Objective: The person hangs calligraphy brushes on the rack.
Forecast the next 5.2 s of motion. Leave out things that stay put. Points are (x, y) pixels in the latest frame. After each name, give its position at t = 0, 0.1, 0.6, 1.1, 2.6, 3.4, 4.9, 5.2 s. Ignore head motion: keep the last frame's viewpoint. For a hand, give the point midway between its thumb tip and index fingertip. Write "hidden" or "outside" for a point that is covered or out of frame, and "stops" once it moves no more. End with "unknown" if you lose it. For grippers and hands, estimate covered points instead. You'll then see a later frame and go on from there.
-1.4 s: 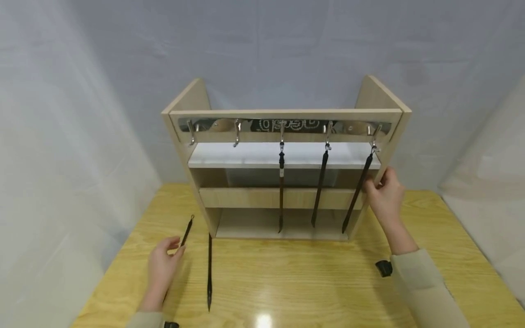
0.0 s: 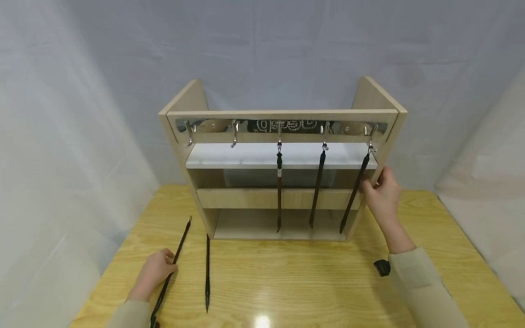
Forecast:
dark brown calligraphy brush with hanging loop: (173, 266) (173, 266) (169, 260) (158, 235) (216, 206) (231, 200) (242, 191) (242, 191)
left hand: (170, 259) (170, 259) (167, 255) (157, 234) (214, 216) (227, 212) (237, 201) (237, 199)

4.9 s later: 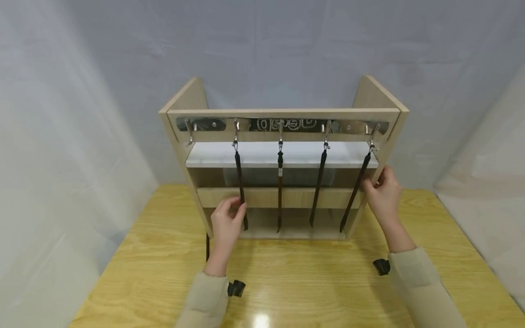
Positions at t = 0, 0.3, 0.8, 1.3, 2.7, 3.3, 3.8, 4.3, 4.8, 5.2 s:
black calligraphy brush with pointed tip: (208, 257) (208, 257) (208, 257) (208, 257) (208, 257) (208, 257) (203, 272) (200, 270) (188, 252) (173, 239)
left hand: (238, 200) (238, 199) (238, 199) (237, 200) (202, 237) (201, 251) (202, 256) (199, 256) (184, 246) (176, 240)

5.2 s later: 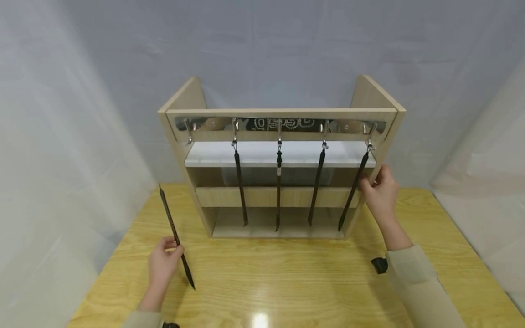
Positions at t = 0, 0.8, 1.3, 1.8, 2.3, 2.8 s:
black calligraphy brush with pointed tip: (177, 239) (175, 222) (186, 207) (200, 202) (198, 202) (195, 201)
left hand: (175, 240) (178, 230) (189, 218) (192, 213) stops

